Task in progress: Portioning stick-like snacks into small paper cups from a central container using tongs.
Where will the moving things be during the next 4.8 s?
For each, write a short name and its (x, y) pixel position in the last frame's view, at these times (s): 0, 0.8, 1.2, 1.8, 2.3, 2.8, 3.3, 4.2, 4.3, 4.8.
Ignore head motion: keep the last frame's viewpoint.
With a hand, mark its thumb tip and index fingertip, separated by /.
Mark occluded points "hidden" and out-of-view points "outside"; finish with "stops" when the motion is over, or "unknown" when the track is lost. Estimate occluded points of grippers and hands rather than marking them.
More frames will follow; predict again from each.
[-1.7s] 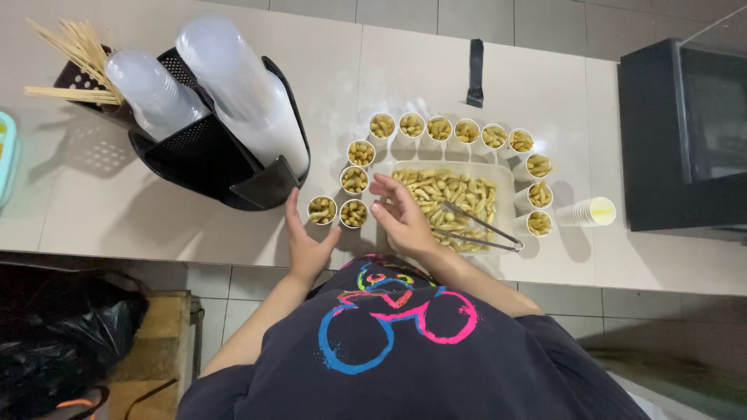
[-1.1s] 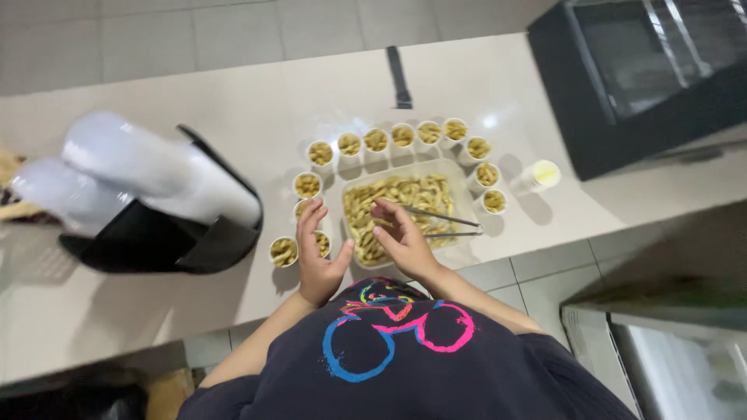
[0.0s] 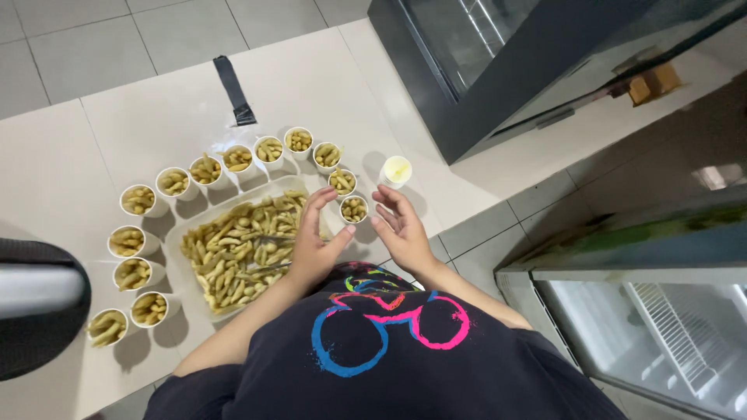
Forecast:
stack of white paper cups: (394, 173) (420, 179) (427, 180) (437, 187) (435, 189) (439, 202) (447, 210) (450, 186) (449, 187) (454, 198)
white paper cup: (397, 169) (425, 176) (434, 176) (455, 179) (463, 179) (479, 171) (489, 184) (461, 178) (462, 177) (448, 178)
left hand: (351, 230)/(336, 194) (373, 223)/(364, 190) (398, 221)/(402, 202) (403, 201)/(415, 192) (409, 203)/(419, 193) (408, 194)/(421, 182) (439, 212)/(433, 165) (431, 207)/(422, 171) (432, 206)/(421, 170) (423, 208)/(412, 168)
right hand: (375, 222)/(381, 188) (402, 195)/(440, 163) (405, 191)/(429, 164) (415, 203)/(435, 168) (417, 204)/(432, 172) (419, 211)/(433, 184) (425, 212)/(439, 185) (439, 193)/(469, 169) (439, 194)/(470, 169) (440, 198)/(476, 169)

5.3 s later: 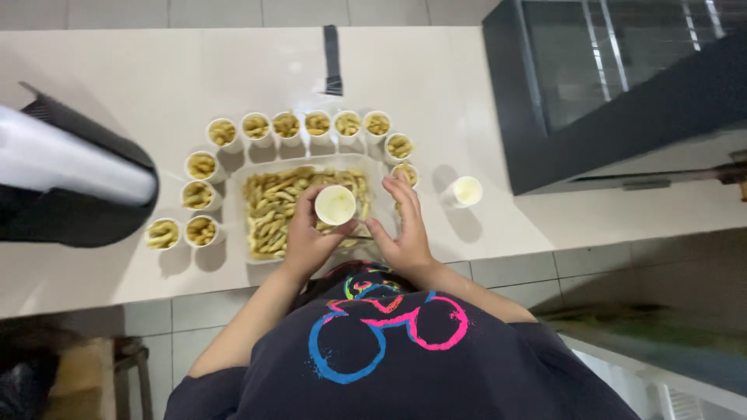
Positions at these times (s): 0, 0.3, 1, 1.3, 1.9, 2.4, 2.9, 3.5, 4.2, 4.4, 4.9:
metal tongs: (356, 230) (356, 230) (321, 235) (318, 210) (300, 248) (260, 258) (315, 199) (310, 219) (312, 216) (306, 213) (282, 222)
white paper cup: (335, 205) (262, 218) (230, 233) (229, 234) (203, 231) (211, 230) (214, 229) (217, 227) (217, 228) (214, 228) (203, 225)
left hand: (355, 226)/(329, 189) (286, 235)/(257, 202) (254, 244)/(219, 220) (252, 245)/(218, 222) (226, 239)/(193, 219) (234, 239)/(200, 218) (236, 238)/(201, 219) (240, 238)/(206, 216) (239, 238)/(206, 217) (237, 237)/(203, 217) (226, 232)/(195, 213)
right hand: (369, 222)/(385, 182) (333, 244)/(343, 203) (343, 247)/(346, 241) (342, 227)/(338, 213) (335, 249)/(323, 245) (290, 259)/(275, 251) (335, 217)/(339, 210) (334, 230)/(334, 225) (328, 228)/(330, 217) (323, 228)/(327, 209) (304, 234)/(303, 222)

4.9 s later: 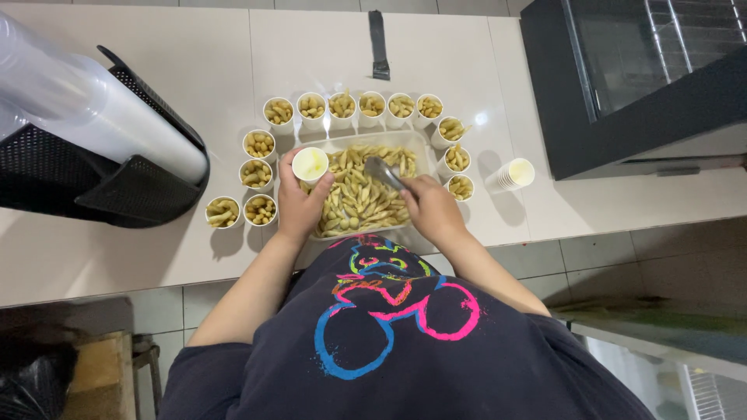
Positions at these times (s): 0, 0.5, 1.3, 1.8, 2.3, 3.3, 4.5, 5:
metal tongs: (389, 176) (398, 165) (398, 185) (354, 184) (398, 163) (391, 175) (370, 190) (405, 167)
right hand: (402, 193)/(401, 181) (411, 179)/(414, 172) (414, 193)/(417, 189) (372, 198)/(367, 187) (412, 177)/(413, 170) (407, 189)/(402, 176) (391, 223)/(383, 197) (419, 186)/(415, 168)

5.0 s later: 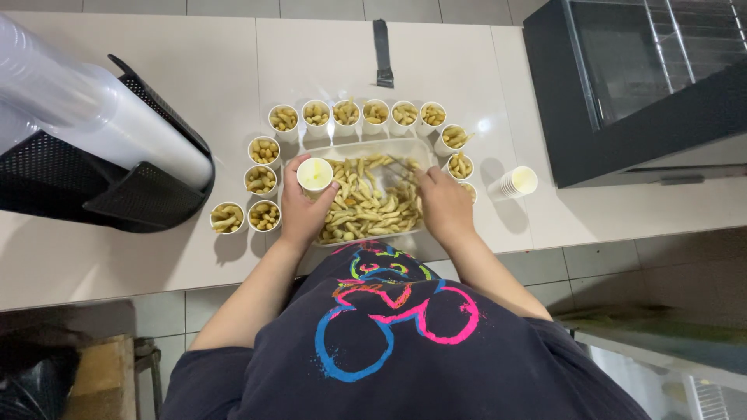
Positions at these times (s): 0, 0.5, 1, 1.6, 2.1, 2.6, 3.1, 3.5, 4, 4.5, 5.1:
metal tongs: (409, 173) (402, 173) (380, 169) (365, 192) (365, 187) (386, 170) (402, 177) (416, 174) (392, 190) (364, 196) (399, 179)
white paper cup: (314, 175) (315, 175) (319, 177) (319, 176) (321, 177) (334, 183) (337, 183) (331, 182) (323, 177) (320, 177) (317, 174)
left hand: (335, 186)/(308, 158) (334, 185)/(307, 158) (335, 187)/(314, 157) (328, 190)/(314, 157) (335, 188)/(319, 159) (343, 200)/(344, 167) (344, 196)/(338, 166) (340, 193)/(331, 165) (336, 190)/(321, 159) (336, 188)/(317, 157) (333, 185)/(315, 156)
right hand: (422, 192)/(418, 174) (423, 200)/(414, 175) (406, 191)/(401, 177) (389, 210)/(384, 195) (391, 205)/(387, 189) (408, 192)/(404, 177) (418, 192)/(420, 184) (423, 189)/(429, 182) (408, 200)/(403, 192) (388, 207)/(381, 197) (420, 186)/(420, 183)

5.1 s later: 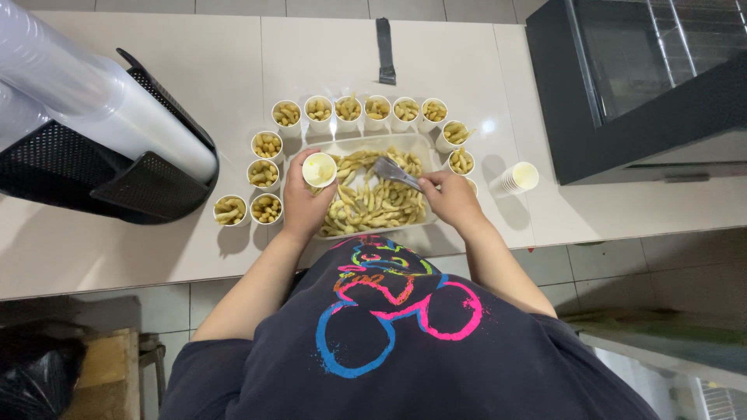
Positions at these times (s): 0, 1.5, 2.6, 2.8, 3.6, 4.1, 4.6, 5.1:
metal tongs: (400, 175) (407, 180) (347, 208) (364, 179) (376, 176) (376, 172) (377, 164) (353, 190)
right hand: (422, 182)/(422, 180) (427, 185)/(429, 178) (360, 212)/(352, 207) (382, 192)/(379, 185) (393, 183)/(394, 171) (395, 179)/(395, 172) (405, 188)/(403, 175) (381, 213)/(376, 201)

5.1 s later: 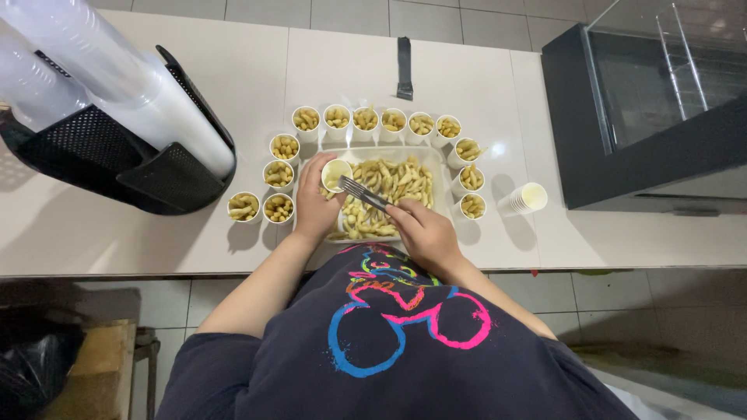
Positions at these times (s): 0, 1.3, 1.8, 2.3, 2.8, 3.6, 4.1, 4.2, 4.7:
metal tongs: (368, 196) (388, 196) (412, 178) (397, 188) (398, 205) (392, 192) (375, 196) (371, 195) (392, 174)
right hand: (393, 220)/(389, 208) (406, 219)/(404, 209) (422, 195)/(427, 187) (412, 202)/(414, 193) (415, 217)/(414, 208) (417, 208)/(414, 199) (394, 212)/(393, 198) (390, 213)/(389, 199) (416, 196)/(416, 184)

